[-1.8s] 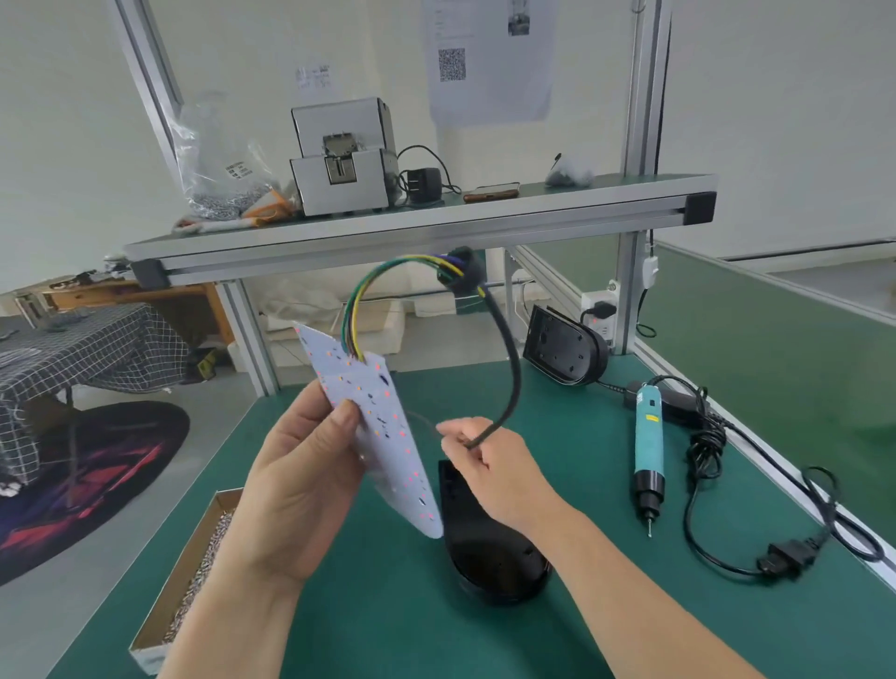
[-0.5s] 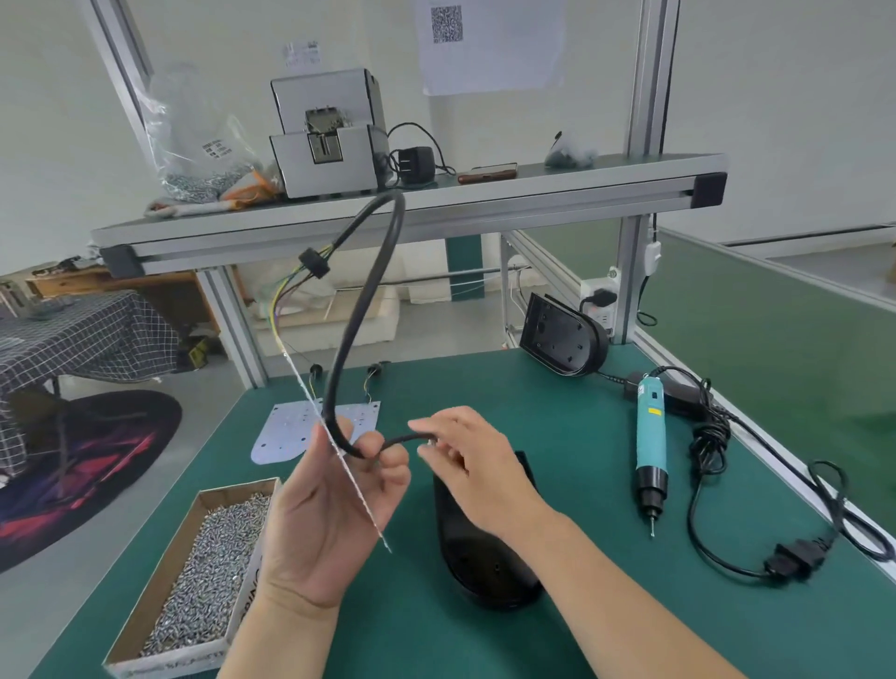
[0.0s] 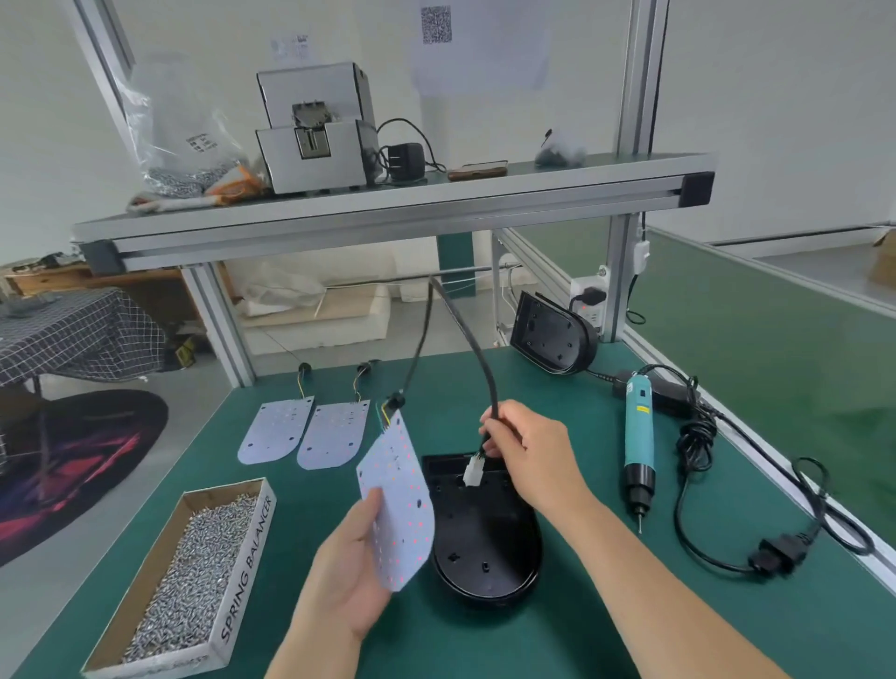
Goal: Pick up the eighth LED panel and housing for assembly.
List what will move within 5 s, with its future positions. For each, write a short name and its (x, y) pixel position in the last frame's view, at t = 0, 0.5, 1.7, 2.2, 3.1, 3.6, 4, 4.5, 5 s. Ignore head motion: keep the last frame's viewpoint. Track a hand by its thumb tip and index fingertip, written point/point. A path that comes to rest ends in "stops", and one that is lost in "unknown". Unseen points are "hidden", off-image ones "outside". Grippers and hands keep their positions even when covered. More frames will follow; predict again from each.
white LED panel with black cable: (398, 501) (443, 515) (409, 513) (385, 523) (370, 524) (378, 506) (383, 528) (380, 521) (387, 514)
black plastic lamp housing: (483, 528) (483, 528) (475, 519) (446, 521) (434, 529) (442, 527) (448, 537) stops
left hand: (381, 490)/(411, 481) (424, 493)/(441, 485) (387, 478)/(416, 469) (367, 489)/(405, 486) (346, 483)/(386, 478) (351, 472)/(389, 460) (356, 486)/(389, 472) (358, 476)/(390, 459) (360, 468)/(393, 452)
right hand: (493, 421)/(488, 431) (474, 443)/(463, 453) (466, 436)/(451, 421) (446, 502)/(425, 468) (491, 357)/(478, 376) (424, 447)/(442, 440) (452, 358)/(443, 324) (445, 417)/(434, 395) (432, 438)/(430, 431)

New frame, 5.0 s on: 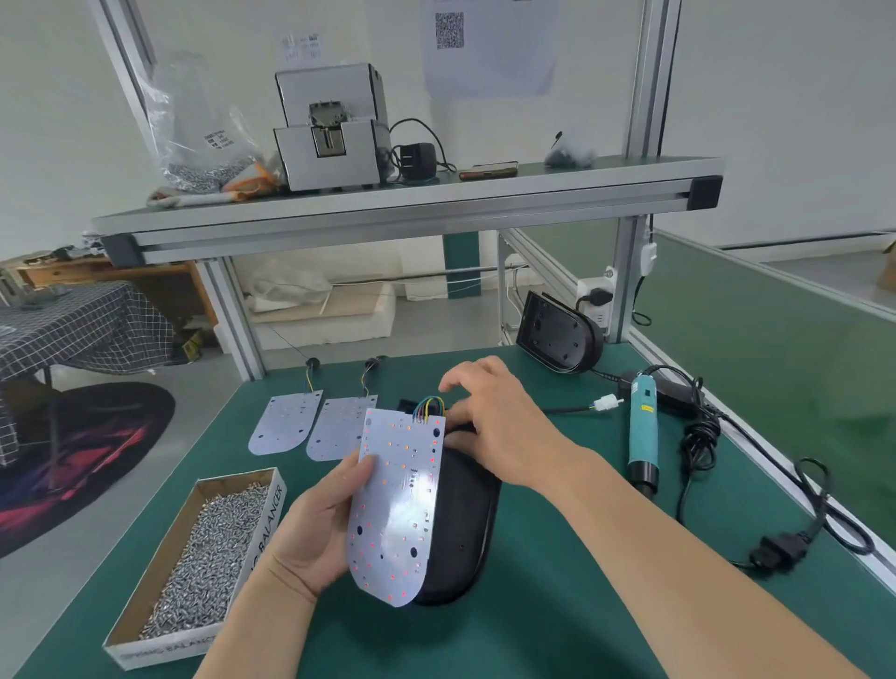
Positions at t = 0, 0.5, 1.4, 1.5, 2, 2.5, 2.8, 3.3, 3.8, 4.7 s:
white LED panel with black cable: (396, 504) (408, 515) (414, 518) (415, 518) (426, 516) (420, 513) (398, 493) (410, 499) (439, 497) (436, 516)
black plastic lamp housing: (459, 518) (471, 524) (476, 528) (477, 528) (488, 529) (487, 519) (461, 502) (475, 510) (442, 499) (438, 517)
left hand: (371, 459)/(403, 444) (391, 468)/(418, 453) (401, 472)/(429, 459) (405, 471)/(428, 460) (417, 471)/(438, 458) (407, 464)/(430, 453) (375, 452)/(403, 431) (391, 462)/(405, 450) (392, 455)/(382, 413) (427, 477)/(419, 433)
right hand: (441, 432)/(439, 424) (462, 445)/(452, 415) (451, 445)/(484, 446) (456, 448)/(488, 452) (477, 448)/(483, 443) (463, 453)/(464, 442) (471, 385)/(440, 440) (471, 414)/(479, 423) (471, 431)/(474, 448) (452, 432)/(454, 440)

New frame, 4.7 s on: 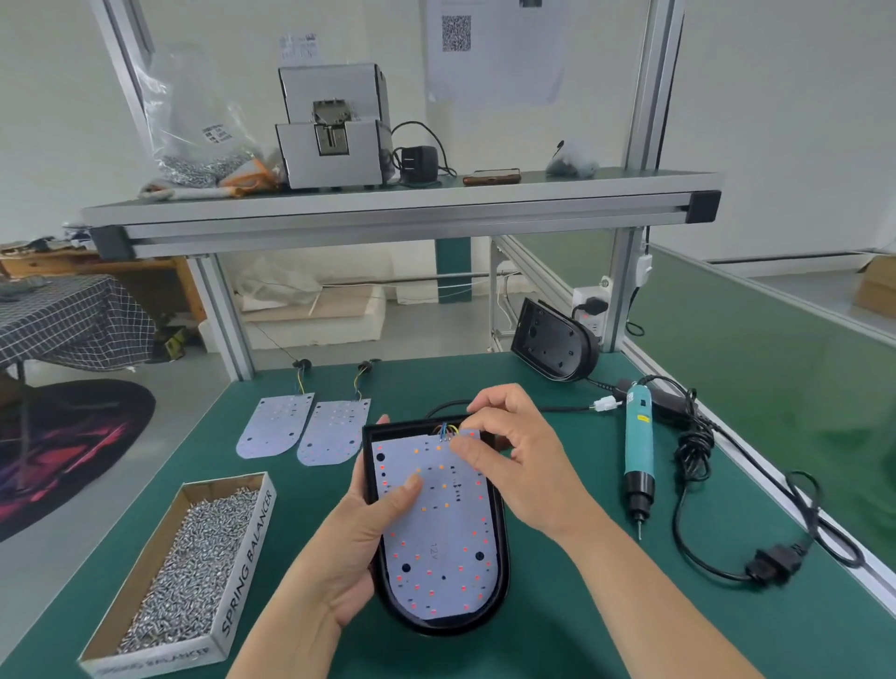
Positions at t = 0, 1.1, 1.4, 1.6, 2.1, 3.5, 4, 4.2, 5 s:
white LED panel with black cable: (435, 525) (425, 493) (432, 510) (462, 538) (433, 541) (443, 539) (448, 540) (446, 523) (408, 570)
black plastic lamp housing: (437, 526) (423, 493) (430, 510) (460, 539) (435, 544) (445, 542) (448, 544) (444, 526) (423, 535)
left hand: (427, 485)/(418, 439) (404, 442)/(389, 412) (408, 442)/(402, 413) (436, 455)/(437, 425) (438, 470)/(413, 429) (429, 457)/(429, 434) (436, 479)/(426, 456) (425, 465)/(417, 440) (354, 535)/(381, 497)
right hand: (453, 440)/(455, 447) (461, 533)/(445, 476) (491, 444)/(468, 423) (461, 488)/(443, 485) (500, 435)/(468, 444) (476, 458)/(471, 438) (471, 460)/(471, 450) (501, 426)/(476, 412) (467, 466)/(477, 485)

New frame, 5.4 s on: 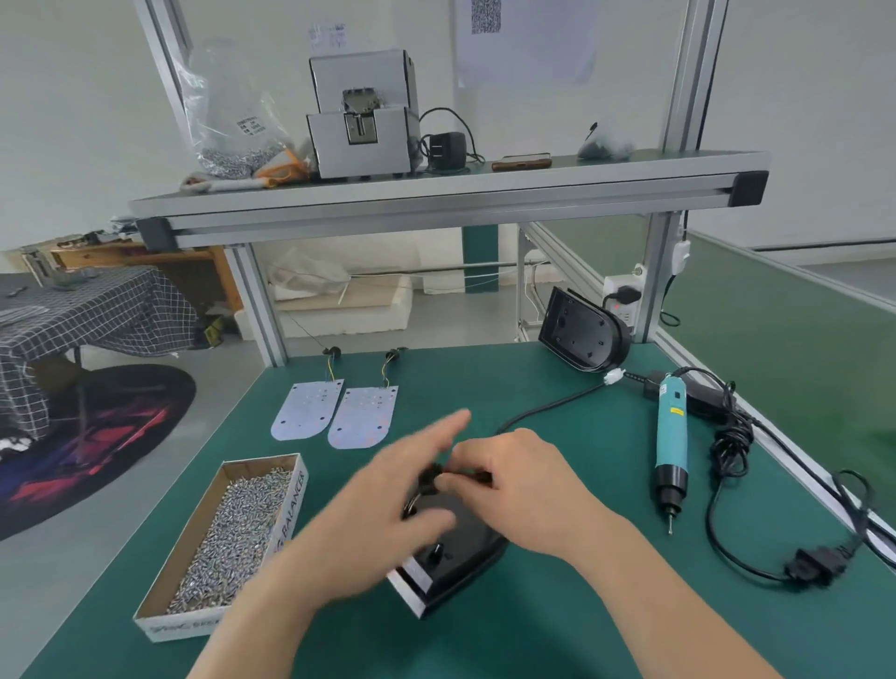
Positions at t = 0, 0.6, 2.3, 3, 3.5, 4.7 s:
white LED panel with black cable: (416, 574) (397, 606) hidden hidden hidden (486, 510)
black plastic lamp housing: (451, 553) (424, 566) (422, 465) (423, 477) (458, 496) (505, 502)
left hand: (445, 507)/(466, 415) (389, 494)/(403, 494) unknown
right hand: (438, 474)/(442, 479) (420, 482)/(436, 501) (502, 414)/(489, 405) (490, 439)/(470, 421) (480, 462)/(469, 454) (498, 509)/(485, 454)

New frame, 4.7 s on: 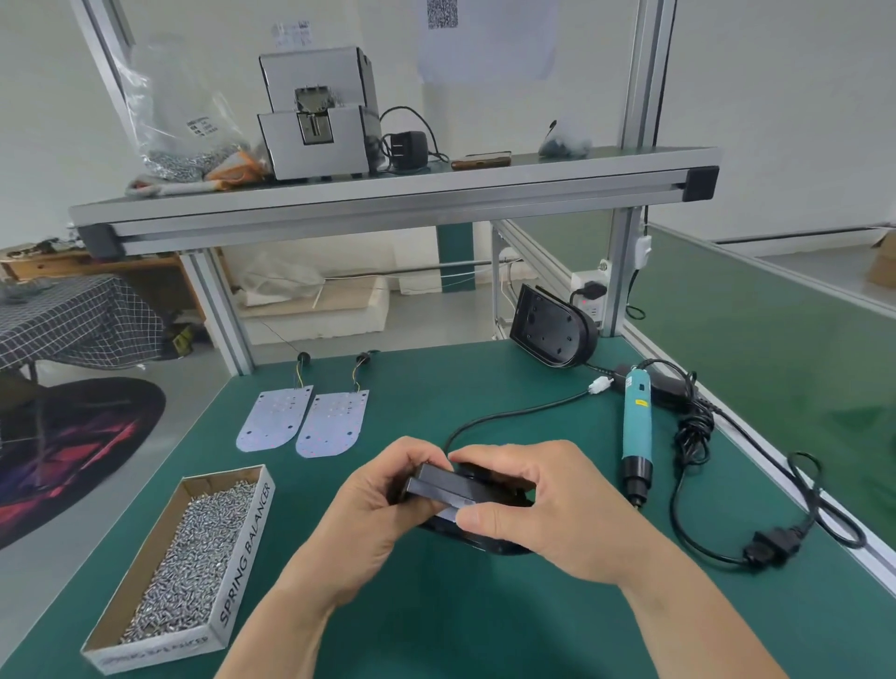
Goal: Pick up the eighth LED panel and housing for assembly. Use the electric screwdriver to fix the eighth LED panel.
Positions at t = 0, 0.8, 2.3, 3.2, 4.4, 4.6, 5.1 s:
white LED panel with black cable: (448, 514) (466, 495) (468, 517) stops
left hand: (451, 497)/(449, 475) (432, 440)/(425, 420) (212, 526)/(227, 525) (184, 522)/(201, 530) (438, 455)/(448, 449) (442, 461)/(444, 448) (457, 455)/(456, 453)
right hand: (459, 512)/(447, 457) (489, 468)/(498, 455) (495, 506)/(495, 491) stops

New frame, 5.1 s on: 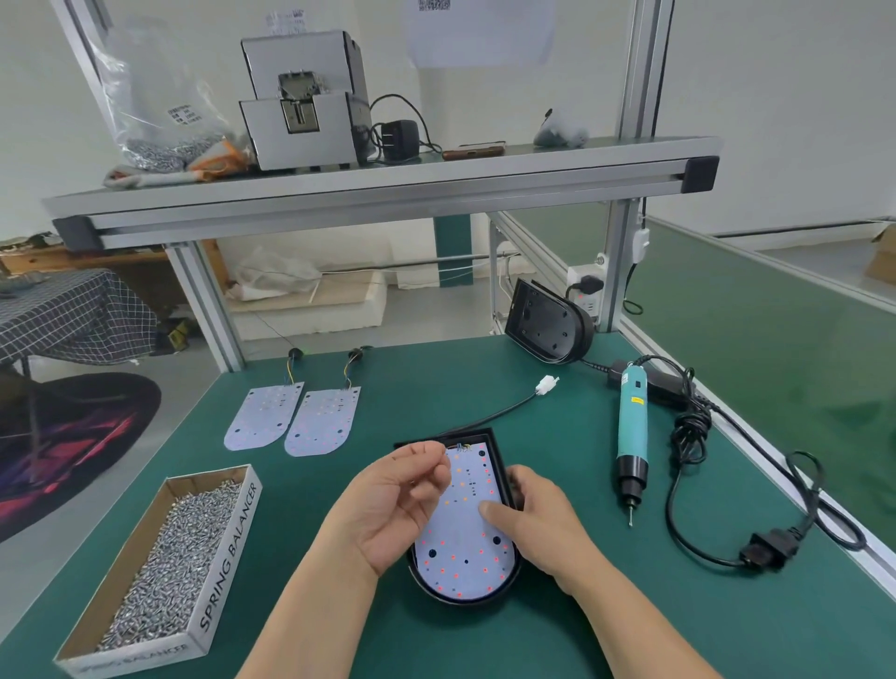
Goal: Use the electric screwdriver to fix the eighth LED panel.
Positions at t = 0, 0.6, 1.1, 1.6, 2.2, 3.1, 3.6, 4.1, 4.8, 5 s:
teal corded electric screwdriver: (631, 434) (631, 434) (632, 432) (651, 402) (584, 378) (584, 385) (579, 390) (594, 380) (542, 361) (536, 364)
small silver screw: hidden hidden hidden (467, 483) (471, 477) (472, 477) (470, 476) (481, 470) hidden hidden
left hand: (446, 456)/(445, 454) (466, 492)/(471, 488) (463, 489)/(464, 483) (460, 490)/(468, 479) (461, 488)/(469, 472) (461, 491)/(466, 470) (460, 493)/(471, 470) (463, 486)/(470, 472) (478, 478)/(458, 482) (479, 477)/(458, 482)
right hand: (483, 506)/(487, 491) (484, 504)/(494, 498) (611, 427)/(654, 422) (619, 374)/(618, 373) (556, 347)/(559, 370) (556, 348)/(563, 370) (552, 357)/(556, 378) (566, 349)/(571, 369) (511, 337)/(522, 365) (504, 342)/(515, 370)

